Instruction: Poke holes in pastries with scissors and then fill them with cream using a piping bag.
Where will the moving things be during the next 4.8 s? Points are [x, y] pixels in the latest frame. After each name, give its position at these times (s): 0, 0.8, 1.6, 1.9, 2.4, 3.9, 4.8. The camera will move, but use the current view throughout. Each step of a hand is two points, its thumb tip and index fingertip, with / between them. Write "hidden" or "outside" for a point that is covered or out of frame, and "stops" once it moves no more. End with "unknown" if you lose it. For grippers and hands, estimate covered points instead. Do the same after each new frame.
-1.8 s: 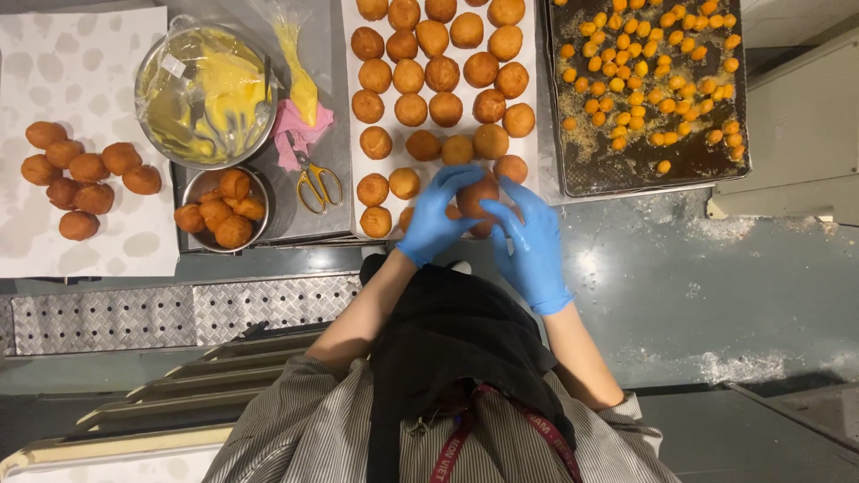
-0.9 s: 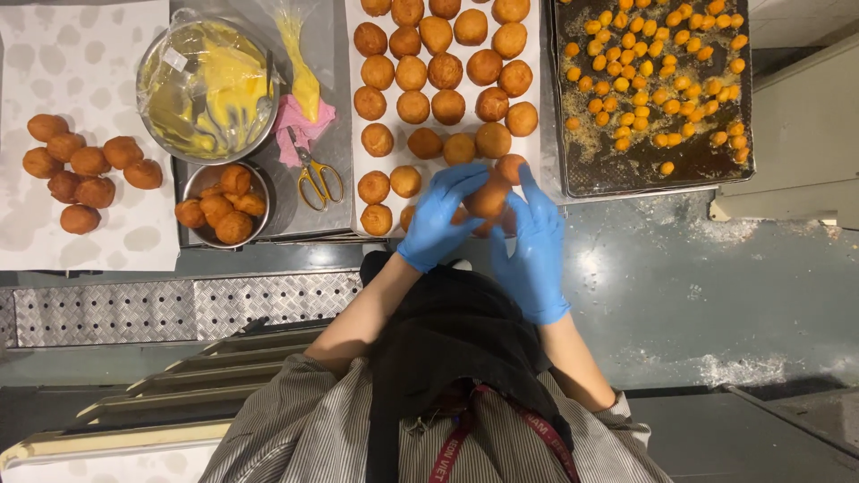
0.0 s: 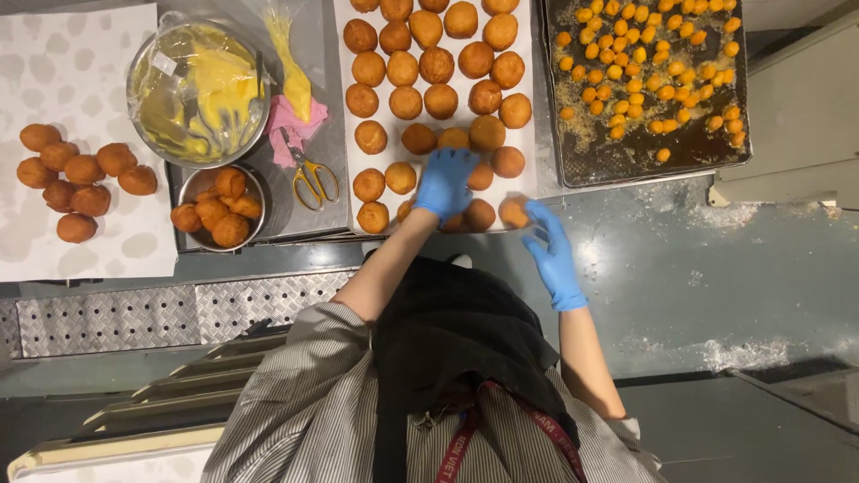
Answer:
round brown fried pastry: [478, 174] [500, 198] hidden hidden hidden hidden [467, 177]
round brown fried pastry: [507, 162] [507, 162] [512, 163] [524, 177] [525, 197] hidden [504, 176]
round golden fried pastry: [370, 137] [370, 137] [370, 137] [370, 137] [370, 137] [456, 190] [363, 142]
left hand: [468, 189]/[474, 159] [498, 205]/[499, 183] [511, 183]/[514, 155] [519, 188]/[528, 163] [532, 219]/[533, 184] [463, 212]/[455, 167] [427, 152]/[421, 131]
right hand: [525, 243]/[529, 209] [505, 236]/[502, 203] [569, 238]/[588, 205] [554, 226]/[563, 199] [525, 233]/[523, 211] [476, 221]/[463, 192] [497, 217]/[504, 177]

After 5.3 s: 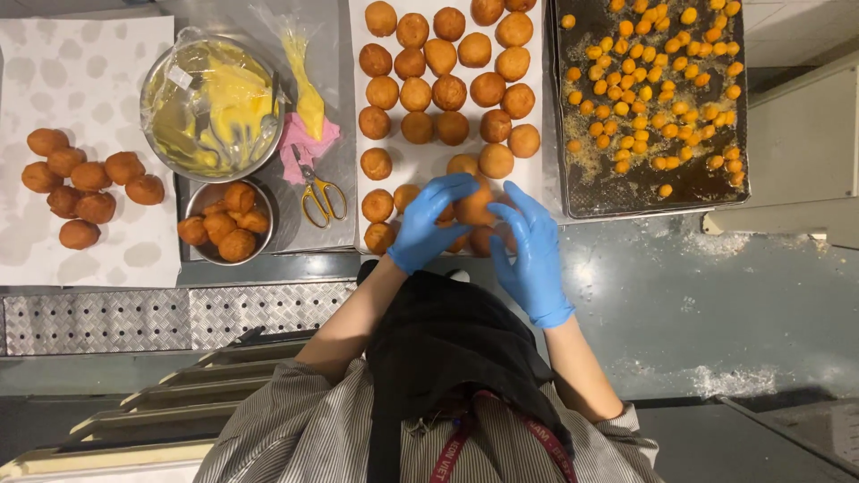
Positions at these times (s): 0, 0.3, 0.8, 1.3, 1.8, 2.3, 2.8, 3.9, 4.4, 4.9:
dark brown fried pastry: [474, 204] [476, 204] [499, 222] [512, 220] [492, 233] [489, 235] [495, 237] [478, 233] [412, 167] [412, 167]
pale golden fried pastry: [463, 166] [463, 166] [463, 166] [463, 166] [463, 166] [463, 166] [463, 166] [463, 166] [465, 169] [492, 211]
left hand: [473, 224]/[470, 190] [470, 224]/[463, 181] [497, 250]/[489, 197] [485, 251]/[491, 199] [501, 256]/[501, 216] [490, 251]/[489, 220] [498, 255]/[504, 222] [479, 241]/[501, 225] [461, 183]/[472, 150] [497, 224]/[496, 196]
right hand: [495, 236]/[491, 204] [493, 240]/[487, 213] [521, 234]/[523, 193] [495, 244]/[530, 212] [501, 265]/[509, 235] [505, 269]/[509, 238] [523, 272]/[516, 244] [485, 297]/[472, 247] [532, 262]/[542, 226] [511, 254]/[515, 217]

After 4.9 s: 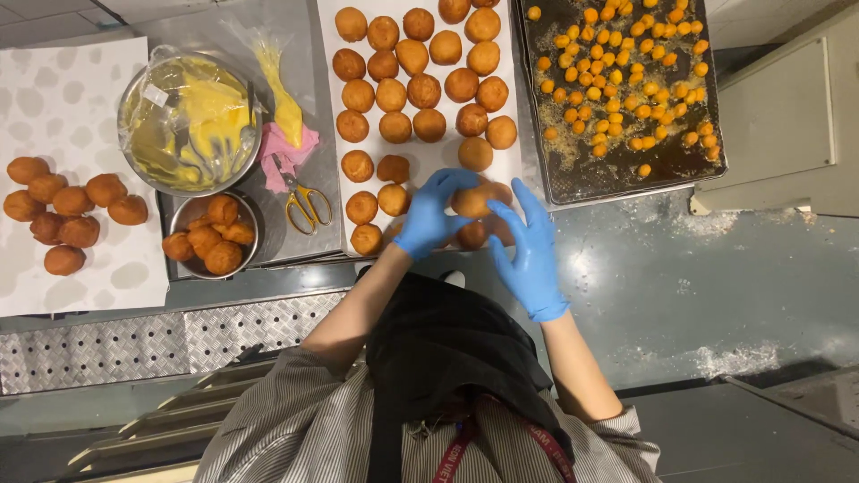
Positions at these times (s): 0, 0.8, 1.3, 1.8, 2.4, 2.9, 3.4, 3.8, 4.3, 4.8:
pale golden fried pastry: [471, 201] [429, 164] stops
large golden fried pastry: [475, 153] [475, 153] [479, 155] [492, 178] [507, 167] [503, 176] [487, 158] [474, 143] stops
round golden fried pastry: [501, 131] [501, 131] [501, 131] [501, 131] [501, 131] [501, 131] [503, 132] [525, 162] [505, 177] [513, 173]
left hand: [477, 213]/[472, 185] [439, 178]/[433, 156] [472, 166]/[479, 140] [490, 199]/[493, 164] [504, 190]/[506, 154] [497, 192]/[505, 159] [505, 146]/[507, 113] [538, 170]/[536, 141] [522, 185]/[516, 157] [527, 176]/[531, 153]
right hand: [491, 240]/[490, 203] [455, 236]/[470, 196] [509, 216]/[528, 182] [516, 201]/[509, 177] [542, 185]/[531, 163] [515, 191]/[507, 156] [551, 197]/[563, 164] [544, 187]/[549, 155] [525, 202]/[517, 175] [517, 199]/[507, 171]

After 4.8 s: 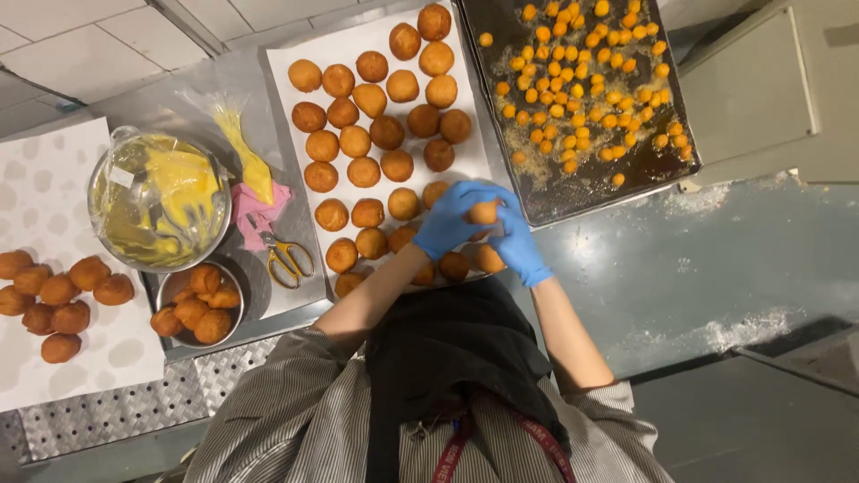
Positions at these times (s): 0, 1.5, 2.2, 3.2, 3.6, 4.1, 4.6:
round golden fried pastry: [483, 212] hidden [470, 190] stops
reddish brown fried pastry: [439, 154] [468, 202] [464, 157] stops
round brown fried pastry: [397, 165] [397, 165] [397, 165] [453, 200] [424, 162] stops
round golden fried pastry: [364, 172] [364, 172] [364, 172] [364, 172] [364, 172] [368, 174] [405, 207]
left hand: [494, 221]/[494, 199] [479, 217]/[470, 186] [439, 162]/[438, 139] [455, 217]/[442, 188] [431, 172]/[422, 150] [361, 181]/[362, 164] [419, 224]/[397, 198]
right hand: [491, 236]/[476, 211] [487, 241]/[469, 211] [514, 229]/[514, 199] [458, 232]/[437, 203] [470, 221]/[456, 196] [478, 230]/[469, 201] [430, 231]/[407, 209]

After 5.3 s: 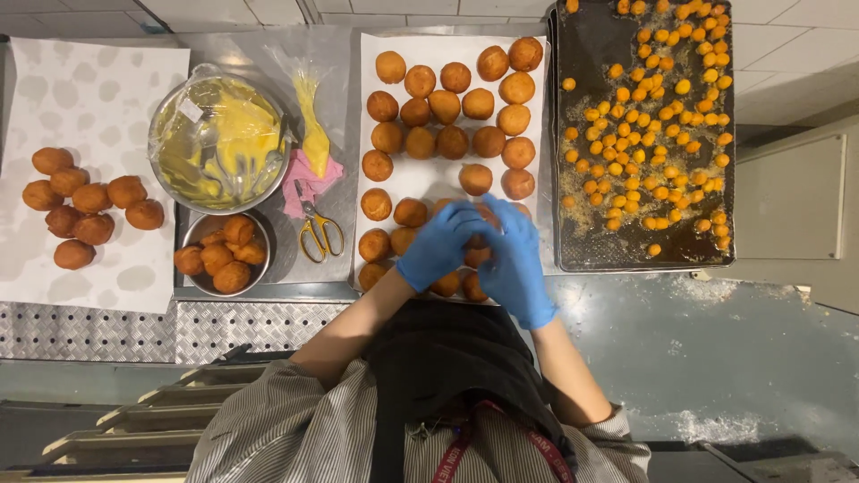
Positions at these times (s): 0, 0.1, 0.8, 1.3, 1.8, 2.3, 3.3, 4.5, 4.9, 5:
round golden fried pastry: [479, 228] [479, 227] [439, 174] stops
round brown fried pastry: [377, 165] [377, 165] [378, 162] [438, 204] [428, 207] [408, 188] [379, 159] stops
round golden fried pastry: [387, 137] [387, 137] [387, 137] [387, 137] [387, 137] [386, 133] [451, 218] [378, 126] stops
pale golden fried pastry: [420, 142] [420, 142] [420, 142] [420, 142] [420, 142] [420, 142] [420, 142] [421, 142] [431, 175] [431, 182]
left hand: [471, 237]/[485, 226] [472, 243]/[489, 226] [379, 170]/[372, 148] [447, 223]/[440, 185] [418, 215]/[423, 186] [392, 148]/[386, 119] [429, 226]/[446, 196] [425, 150]/[419, 128] [432, 191]/[423, 157] [423, 192]/[423, 164]
right hand: [493, 252]/[478, 216] [489, 244]/[471, 219] [494, 252]/[502, 212] [463, 241]/[444, 209] [438, 227]/[422, 201] [445, 238]/[451, 199] [465, 241]/[447, 209] [482, 241]/[496, 205] [444, 206]/[430, 168] [443, 206]/[434, 169]

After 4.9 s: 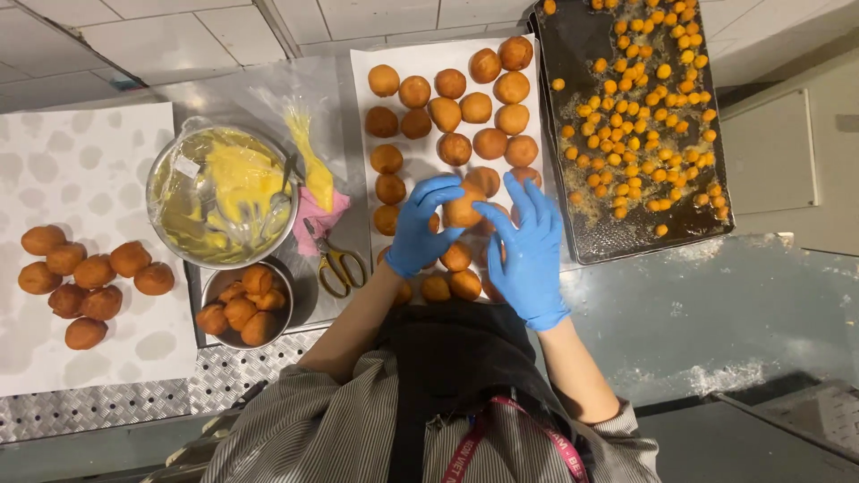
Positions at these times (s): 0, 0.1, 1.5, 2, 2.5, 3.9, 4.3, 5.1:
pale golden fried pastry: [464, 205] [464, 212] [414, 153] stops
wrinkled brown fried pastry: [455, 149] [455, 149] [470, 186] [451, 210] [443, 140] stops
round brown fried pastry: [490, 144] [490, 144] [490, 144] [490, 144] [490, 144] [506, 214] [487, 135] [495, 133]
round orange-brown fried pastry: [521, 150] [521, 150] [521, 150] [521, 150] [521, 150] [521, 150] [521, 150] [534, 195]
left hand: [470, 222]/[459, 192] [460, 224]/[460, 199] [480, 209]/[461, 174] [458, 229]/[455, 193] [450, 149]/[451, 126] [509, 223]/[515, 197] [499, 143]/[513, 125] [536, 206]/[534, 184]
right hand: [492, 239]/[477, 206] [490, 238]/[478, 206] [495, 231]/[492, 195] [469, 228]/[456, 193] [524, 231]/[531, 194] [523, 234]/[513, 211] [551, 225]/[563, 180] [557, 231]/[554, 193]

